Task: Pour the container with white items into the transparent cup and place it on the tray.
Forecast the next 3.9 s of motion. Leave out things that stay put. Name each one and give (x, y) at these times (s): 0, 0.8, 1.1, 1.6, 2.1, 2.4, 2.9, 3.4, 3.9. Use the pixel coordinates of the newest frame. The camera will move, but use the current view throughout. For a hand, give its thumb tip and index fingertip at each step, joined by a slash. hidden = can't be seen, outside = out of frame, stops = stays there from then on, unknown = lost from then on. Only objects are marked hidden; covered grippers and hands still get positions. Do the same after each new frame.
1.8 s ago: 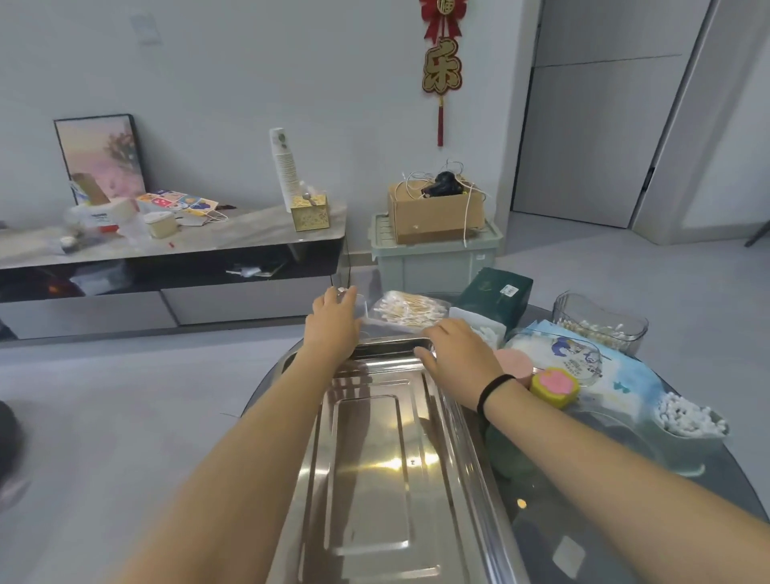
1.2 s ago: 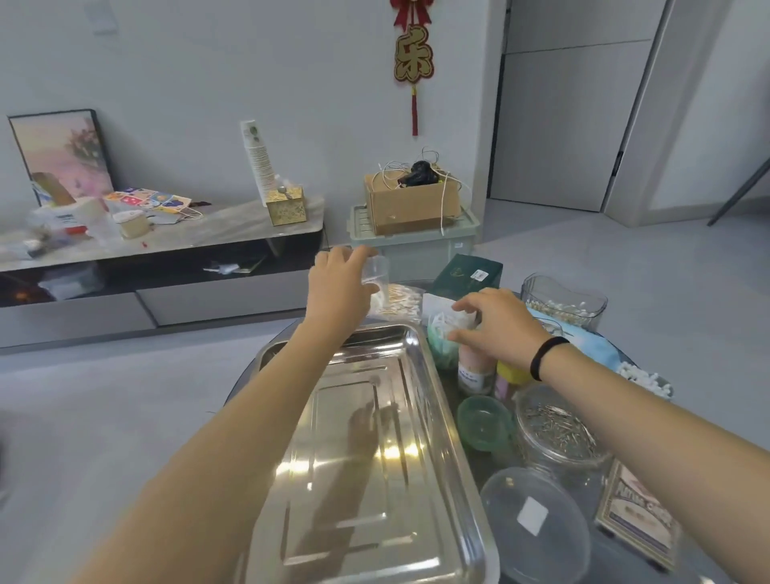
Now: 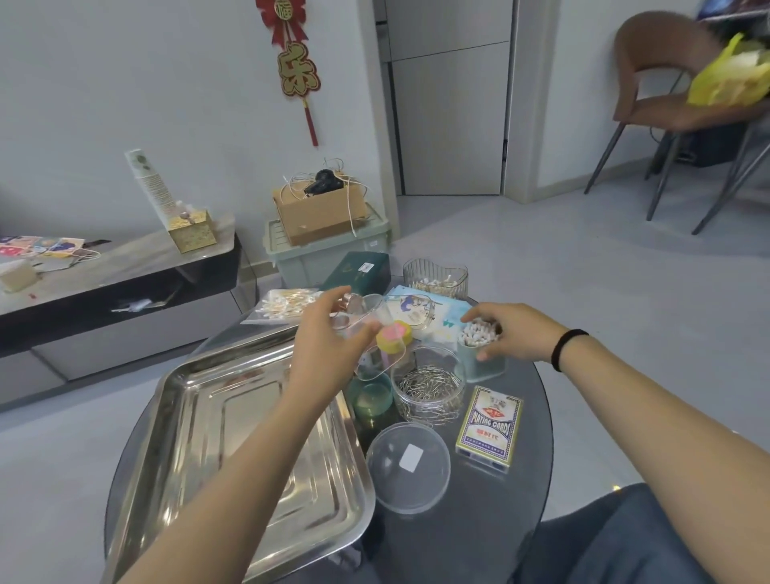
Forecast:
clear swab holder cover with knob: (363, 328) (310, 301) (298, 316) (288, 304) (295, 309) (306, 322) (283, 335) (216, 359) (212, 356)
pale mint cotton swab holder: (481, 349) (358, 367) (346, 381) (349, 360) (348, 356) (349, 361) (300, 353) (227, 380) (222, 373)
left hand: (381, 317)/(350, 283) (291, 297)/(287, 284) (278, 309)/(282, 300) (251, 296)/(268, 288) (284, 309)/(293, 301) (315, 329)/(327, 322) (295, 344)/(304, 338) (217, 376)/(208, 368) (213, 375)/(191, 360)
right hand: (475, 355)/(460, 318) (338, 367)/(337, 327) (321, 384)/(328, 331) (324, 357)/(329, 322) (329, 337)/(332, 319) (327, 340)/(335, 312) (307, 310)/(282, 324) (229, 367)/(225, 354) (222, 348)/(208, 360)

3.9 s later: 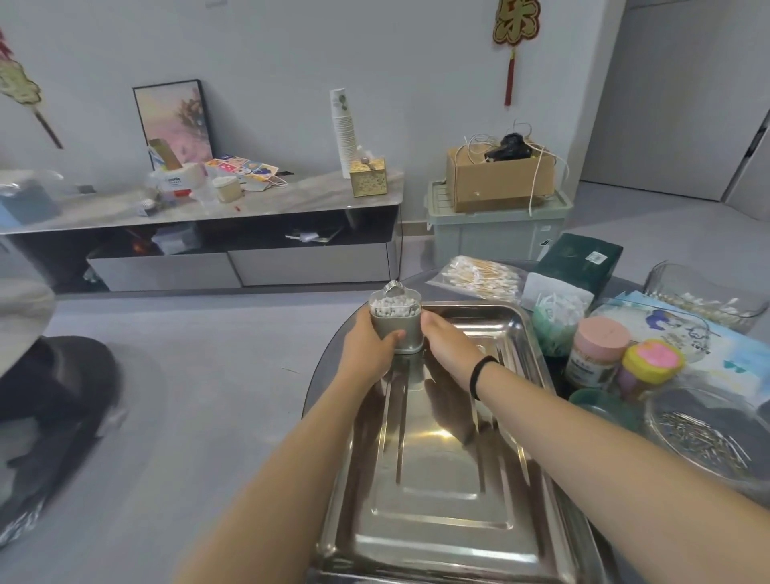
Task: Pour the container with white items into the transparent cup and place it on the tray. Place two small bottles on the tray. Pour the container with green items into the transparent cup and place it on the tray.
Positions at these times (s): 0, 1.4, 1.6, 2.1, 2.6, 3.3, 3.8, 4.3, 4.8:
small bottle with pink cap: (596, 353) (605, 337) (562, 299) hidden hidden (453, 320) stops
small bottle with yellow and pink cap: (646, 370) (660, 352) (644, 322) (505, 330) (481, 319) (490, 318) (496, 316) stops
green floss pick jar: (557, 323) (557, 323) (557, 323) (557, 323) (557, 323) (548, 315) (559, 340) (548, 358) (527, 363)
left hand: (402, 330)/(381, 308) (608, 334)/(599, 287) (556, 302)/(553, 245) (451, 323)/(467, 294) (433, 327)/(453, 289) (538, 321)/(535, 283) (554, 336)/(544, 295) (569, 403)/(539, 338) (548, 402)/(523, 342)
right hand: (422, 307)/(402, 313) (635, 350)/(627, 321) (611, 317)/(610, 281) (477, 329)/(483, 296) (474, 329)/(475, 284) (531, 328)/(560, 277) (550, 353)/(564, 314) (572, 382)/(559, 311) (584, 436)/(568, 375)

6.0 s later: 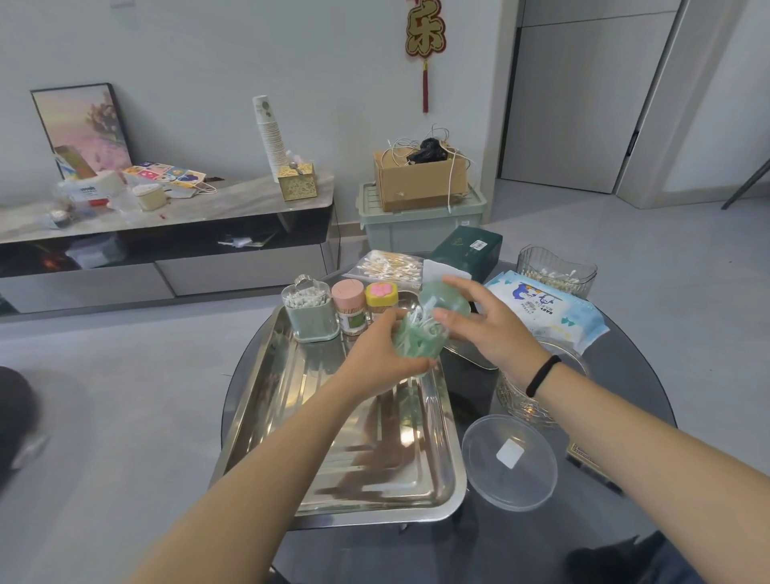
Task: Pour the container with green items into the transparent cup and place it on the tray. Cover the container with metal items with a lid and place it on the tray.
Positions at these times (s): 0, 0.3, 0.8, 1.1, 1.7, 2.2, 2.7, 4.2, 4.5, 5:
green floss pick jar: (419, 334) (416, 334) (415, 334) (412, 330) (412, 328) (410, 330) (369, 338) (306, 347) (295, 346) (295, 346)
round translucent green lid: (444, 300) (437, 308) (428, 314) (428, 312) (427, 313) (421, 317) (375, 312) (296, 325) (291, 328) (291, 328)
clear round jar of metal nails: (535, 391) (535, 391) (535, 391) (535, 391) (535, 391) (535, 391) (535, 391) (535, 391) (535, 391) (549, 384)
left hand: (437, 363)/(418, 317) (434, 360)/(416, 313) (436, 357)/(419, 312) (430, 354)/(419, 307) (441, 343)/(426, 306) (438, 353)/(418, 291) (372, 313)/(371, 285) (280, 314)/(274, 307) (357, 306)/(359, 307) (498, 344)/(495, 346)
right hand: (435, 308)/(438, 276) (427, 316)/(429, 283) (419, 323)/(424, 284) (426, 317)/(428, 289) (428, 329)/(426, 296) (421, 333)/(419, 305) (381, 305)/(359, 338) (323, 318)/(326, 331) (388, 313)/(386, 328) (508, 354)/(517, 325)

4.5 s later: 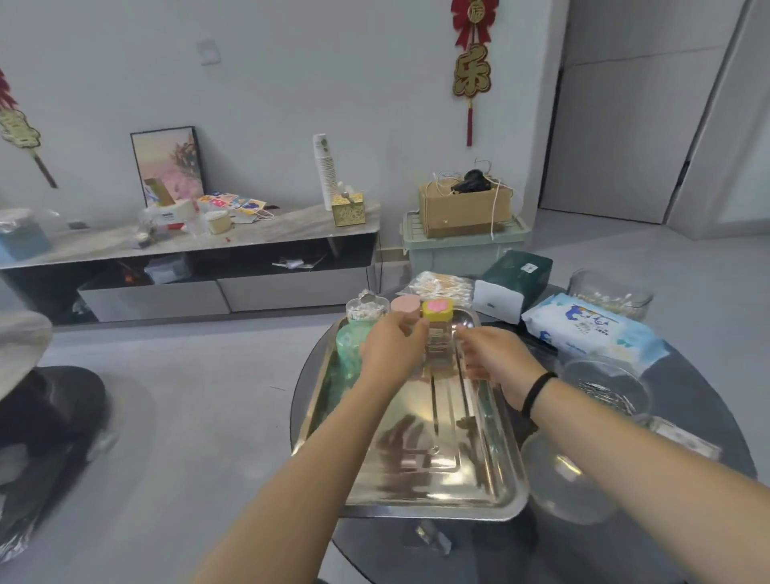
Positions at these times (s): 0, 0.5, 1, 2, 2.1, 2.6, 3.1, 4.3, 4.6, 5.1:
clear round jar of metal nails: (604, 391) (614, 396) (594, 367) (488, 372) (490, 372) (495, 374) (512, 373) (513, 385) (509, 383) (508, 381)
round clear lid with white sticker: (568, 478) (568, 478) (568, 478) (569, 463) (572, 452) (588, 337) (518, 339) (532, 363) stops
left hand: (425, 316)/(424, 318) (560, 359)/(555, 363) (556, 329)/(555, 338) (467, 345)/(461, 344) (467, 345)/(461, 344) (473, 342)/(482, 345) (473, 329)/(515, 338) (500, 349)/(516, 342) (500, 350)/(502, 337) (502, 353)/(497, 338)
right hand: (453, 324)/(450, 339) (571, 370)/(578, 343) (579, 379)/(592, 303) (563, 500)/(531, 406) (563, 481)/(534, 394) (568, 341)/(590, 292) (519, 367)/(548, 335) (529, 389)/(519, 328) (527, 390)/(516, 329) (531, 375)/(522, 318)

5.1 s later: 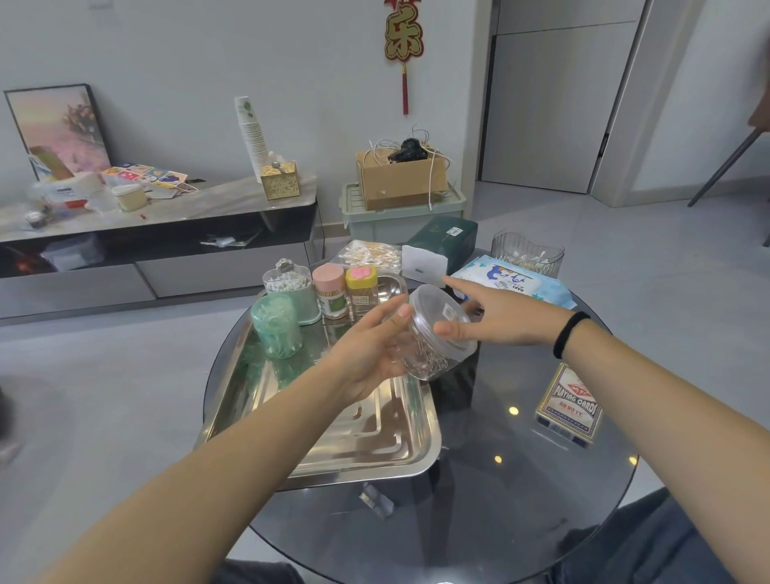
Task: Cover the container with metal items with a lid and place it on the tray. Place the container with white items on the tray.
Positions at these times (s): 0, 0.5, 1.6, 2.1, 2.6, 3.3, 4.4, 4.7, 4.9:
clear round jar of metal nails: (427, 342) (421, 337) (365, 338) (365, 328) (365, 317) stops
round clear lid with white sticker: (443, 321) (436, 317) (363, 316) (363, 311) (360, 304) stops
clear oblong lid: (456, 320) (456, 320) (456, 320) (456, 318) (455, 317) (503, 270) (528, 226) (512, 233) (491, 283)
clear ribbed box of cotton swabs: (527, 253) (527, 253) (527, 253) (527, 253) (527, 253) (527, 253) (524, 248) (506, 257) (486, 311)
left hand: (413, 313)/(413, 300) (405, 311)/(409, 296) (332, 321)/(342, 322) (350, 310)/(343, 294) (428, 307)/(440, 300) (486, 284)/(500, 230) (505, 234)/(526, 205) (495, 242)/(504, 206) (476, 297)/(483, 257)
right hand: (434, 330)/(435, 278) (433, 354)/(422, 279) (371, 343)/(367, 313) (404, 329)/(401, 310) (469, 328)/(471, 335) (528, 245)/(524, 238) (528, 242)/(543, 206) (513, 250)/(522, 207) (497, 306)/(494, 261)

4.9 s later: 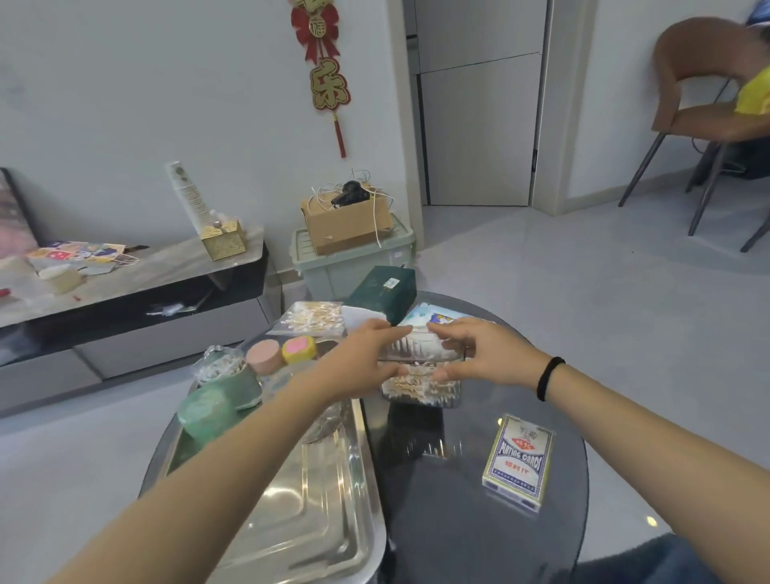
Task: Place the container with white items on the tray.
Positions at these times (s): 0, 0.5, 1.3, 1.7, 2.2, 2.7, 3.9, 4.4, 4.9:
green floss pick jar: (211, 417) (211, 417) (211, 417) (211, 417) (211, 417) (211, 417) (166, 430) (127, 418) (187, 401)
round translucent green lid: (203, 405) (203, 405) (203, 405) (203, 405) (203, 405) (203, 405) (159, 415) (120, 402) (180, 385)
clear oblong lid: (423, 344) (412, 380) (410, 385) (395, 372) (235, 468) (232, 466) (221, 463) (173, 449) (183, 470)
clear ribbed box of cotton swabs: (422, 374) (410, 406) (410, 412) (391, 406) (215, 527) (202, 524) (167, 547) (110, 521) (127, 543)
left hand: (408, 363)/(412, 319) (402, 401)/(416, 353) (406, 418)/(415, 359) (377, 403)/(387, 340) (217, 494)/(234, 423) (223, 465)/(217, 415) (183, 433)/(146, 406) (151, 414)/(104, 388) (207, 403)/(165, 374)
right hand: (429, 373)/(422, 321) (424, 398)/(411, 354) (426, 402)/(412, 356) (417, 392)/(397, 335) (260, 496)/(252, 416) (231, 525)/(274, 434) (251, 493)/(245, 432) (194, 460)/(198, 409) (280, 416)/(285, 377)

